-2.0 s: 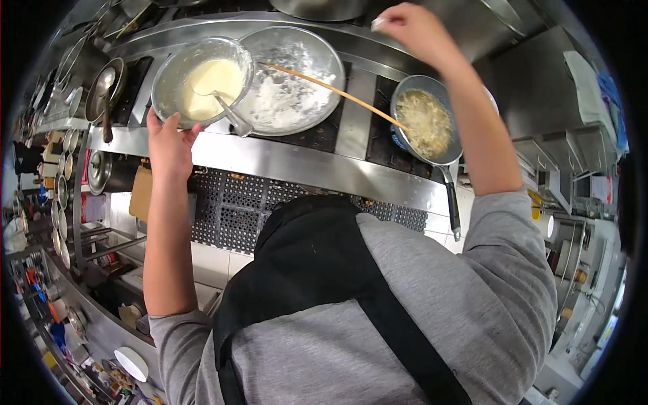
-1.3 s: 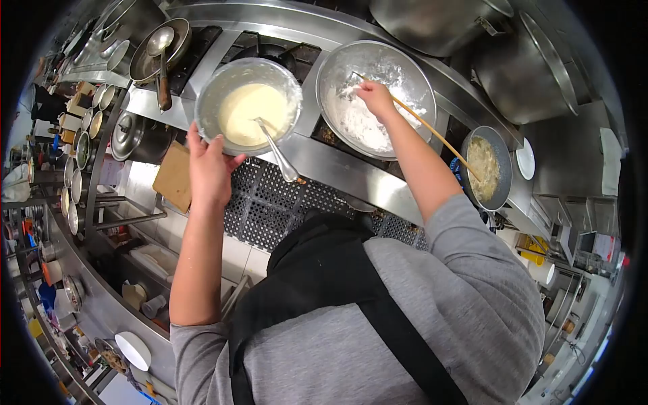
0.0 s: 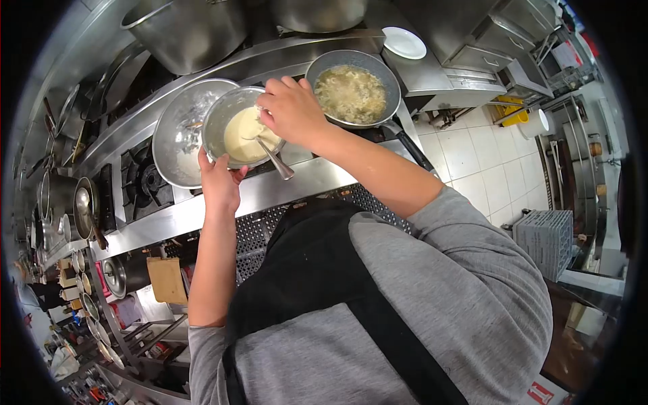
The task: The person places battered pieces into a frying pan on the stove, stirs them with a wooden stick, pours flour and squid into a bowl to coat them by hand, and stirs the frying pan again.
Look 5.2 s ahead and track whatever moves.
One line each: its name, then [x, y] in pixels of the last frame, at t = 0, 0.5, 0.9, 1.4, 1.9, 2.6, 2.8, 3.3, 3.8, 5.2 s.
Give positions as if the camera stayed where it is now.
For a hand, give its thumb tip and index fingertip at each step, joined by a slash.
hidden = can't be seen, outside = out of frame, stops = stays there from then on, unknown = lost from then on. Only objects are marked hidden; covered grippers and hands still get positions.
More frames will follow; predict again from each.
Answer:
steel bowl of batter: [244, 128] [279, 109] [240, 154] [189, 326] outside outside outside outside outside hidden
metal spoon: [270, 155] [309, 131] [279, 173] [226, 325] outside hidden hidden hidden hidden hidden
large steel bowl of flour: [199, 132] [199, 132] [199, 132] [199, 132] [199, 132] [199, 132] [199, 132] [203, 136] [149, 235] [127, 378]
long wooden stick: [244, 119] [244, 119] [244, 119] [244, 119] [244, 119] [244, 119] [244, 119] [240, 116] [142, 207] [106, 370]
battered food piece: [260, 117] [343, 45] hidden hidden hidden hidden hidden hidden hidden hidden
left hand: [226, 153]/[209, 141] [264, 136]/[244, 126] [232, 190]/[211, 185] [207, 357]/[191, 355] outside outside outside [182, 259]/[174, 253] [149, 324]/[151, 307] outside
right hand: [265, 114]/[265, 107] [347, 43]/[345, 40] [353, 44]/[354, 42] [233, 156]/[228, 154] [190, 178]/[192, 184] [262, 128]/[263, 148] [260, 127]/[262, 141] [250, 135]/[249, 136] [172, 202]/[175, 194] [111, 364]/[110, 357]

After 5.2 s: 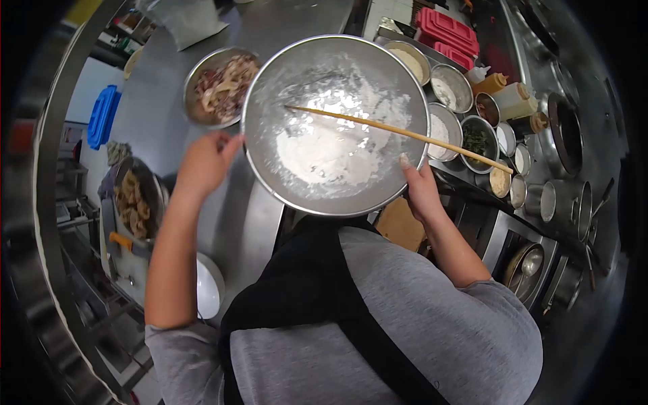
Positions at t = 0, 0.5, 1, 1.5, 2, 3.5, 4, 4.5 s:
large steel bowl of flour: [335, 126] [356, 87] [361, 70] [345, 41] [333, 30] [333, 30] [326, 41] [316, 36]
long wooden stick: [401, 131] [419, 111] [419, 97] [402, 53] [372, 33] [388, 34] [388, 55] [379, 46]
left hand: [239, 139]/[230, 143] [294, 123]/[293, 117] [312, 105]/[306, 93] [313, 69]/[315, 69] [308, 57]/[316, 60] [306, 55]/[314, 59] [288, 71]/[298, 74] [279, 61]/[289, 70]
right hand: [401, 160]/[404, 145] [412, 131]/[416, 119] [408, 101]/[406, 99] [434, 108]/[441, 100] [379, 109]/[386, 106] [406, 106]/[406, 97] [410, 65]/[411, 61] [479, 99]/[481, 93]

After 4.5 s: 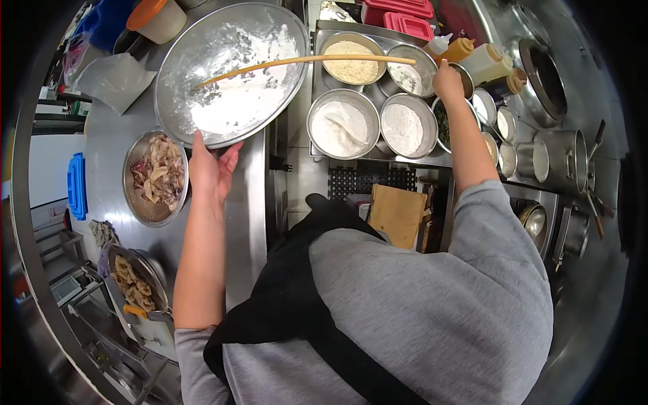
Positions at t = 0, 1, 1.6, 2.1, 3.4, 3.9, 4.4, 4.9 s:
long wooden stick: [306, 59] [286, 61] stops
plastic bag of flour: [115, 82] [115, 82] [115, 82] [115, 82] [97, 54] outside [187, 10] [188, 8]
left hand: [200, 130]/[218, 130] [200, 171]/[214, 171] [162, 212]/[166, 204] [93, 185]/[87, 184] [90, 10]/[89, 21] [147, 14]/[161, 9] [158, 24]/[188, 22] [161, 24]/[191, 21]
right hand: [441, 72]/[443, 63] [447, 69]/[448, 60] [449, 63]/[460, 49] [392, 16]/outside [205, 40]/[211, 58] outside [200, 1]/outside outside

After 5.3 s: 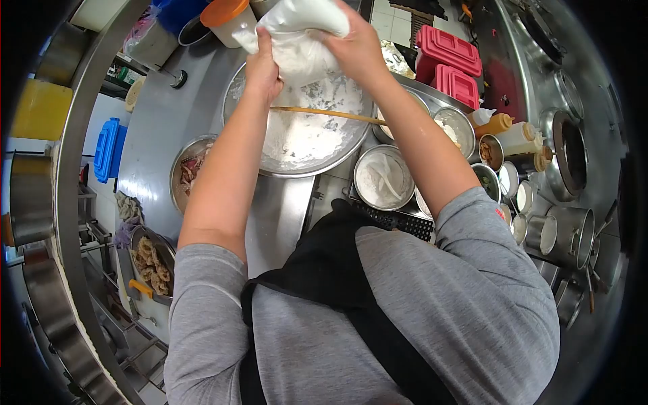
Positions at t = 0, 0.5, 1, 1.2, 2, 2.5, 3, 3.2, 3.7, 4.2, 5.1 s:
plastic bag of flour: [299, 38] [332, 28] outside [205, 36] [147, 144] stops
steel colander of raw squid: [204, 174] [204, 174] [204, 174] [204, 174] [204, 174] [197, 188] [165, 184] [166, 183] [173, 192] [166, 191] [174, 177]
left hand: [259, 27]/[281, 33] outside outside outside [164, 180]/[157, 174] [176, 204]/[167, 199] [149, 209]/[144, 205] [152, 209]/[147, 204] [170, 219]/[165, 218] [165, 224]/[160, 226] [172, 211]/[168, 211]
right hand: [308, 34]/[315, 0] [388, 44]/[356, 32] [355, 36]/[331, 61] [363, 47]/[339, 61] [256, 136]/[251, 118] [268, 190]/[251, 155] [267, 174]/[247, 151] [269, 167]/[255, 136] [199, 168]/[192, 161] [188, 159]/[180, 128] [195, 140]/[188, 117]

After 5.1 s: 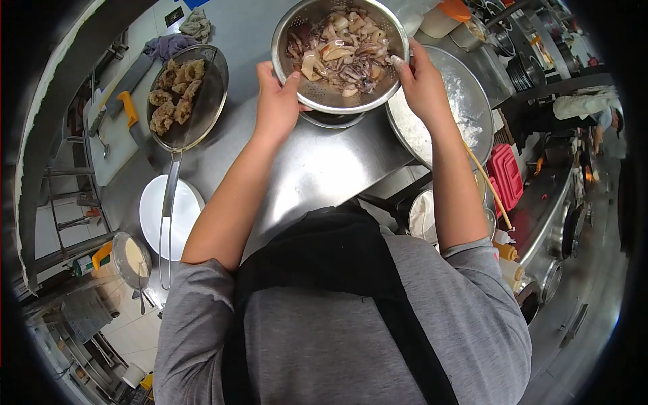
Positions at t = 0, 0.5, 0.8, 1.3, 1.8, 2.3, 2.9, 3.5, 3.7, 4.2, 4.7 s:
steel colander of raw squid: [340, 54] [334, 50] [331, 48] [326, 43] [331, 44] [329, 55] [332, 60] [332, 53] [331, 52] [335, 60] [331, 61]
handful of dark squid tentacles: hidden hidden hidden hidden hidden hidden hidden hidden hidden [352, 59] [433, 68]
left hand: [296, 71]/[288, 67] [297, 74]/[285, 70] [296, 72]/[284, 68] [294, 69]/[284, 65] [299, 73]/[288, 68] [302, 81]/[291, 75] [304, 82]/[294, 78] [302, 77]/[292, 71] [301, 77]/[291, 70] [306, 84]/[296, 76] [302, 83]/[291, 78]
right hand: [398, 59]/[408, 41] [389, 61]/[404, 33] [366, 79]/[372, 56] [388, 60]/[399, 32] [377, 73]/[386, 46] [351, 68]/[342, 43] [355, 74]/[354, 57] [351, 69]/[341, 53] [358, 61]/[350, 45] [363, 64]/[349, 49] [442, 77]/[432, 62]

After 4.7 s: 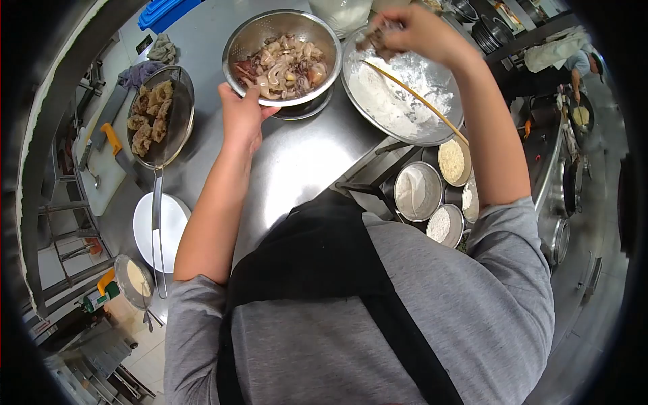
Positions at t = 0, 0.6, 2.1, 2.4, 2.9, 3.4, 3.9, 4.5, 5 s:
large steel bowl of flour: [404, 84] [404, 84] [404, 84] [404, 84] [404, 84] [403, 85] [415, 80] [249, 293] [336, 263]
long wooden stick: [431, 106] [431, 106] [431, 106] [431, 106] [431, 106] [456, 106] [515, 86] outside [510, 214]
steel colander of raw squid: [281, 58] [279, 56] [284, 75] [284, 76] [282, 79] [293, 72] [293, 72] hidden hidden
handful of dark squid tentacles: [377, 40] [374, 96] [374, 96] [374, 96] [374, 96] [378, 94] [389, 83] [230, 316] [315, 308]
handful of pale squid pieces: hidden hidden [311, 28] [399, 58] [393, 109] [392, 108] [405, 103] [255, 351] [362, 301]
left hand: [255, 83]/[246, 81] [252, 85]/[243, 80] [260, 99]/[252, 96] [261, 92]/[249, 90] [255, 95]/[228, 88] [370, 104]/[357, 103] [368, 122]/[357, 99] [230, 340]/[217, 307] [337, 334]/[298, 331]
right hand: [383, 45]/[372, 34] [387, 54]/[385, 46] [316, 25]/[310, 25] [398, 66]/[391, 61] [405, 88]/[400, 83] [417, 94]/[414, 88] [487, 93]/[479, 76] [389, 279]/[354, 256] [444, 166]/[421, 169]

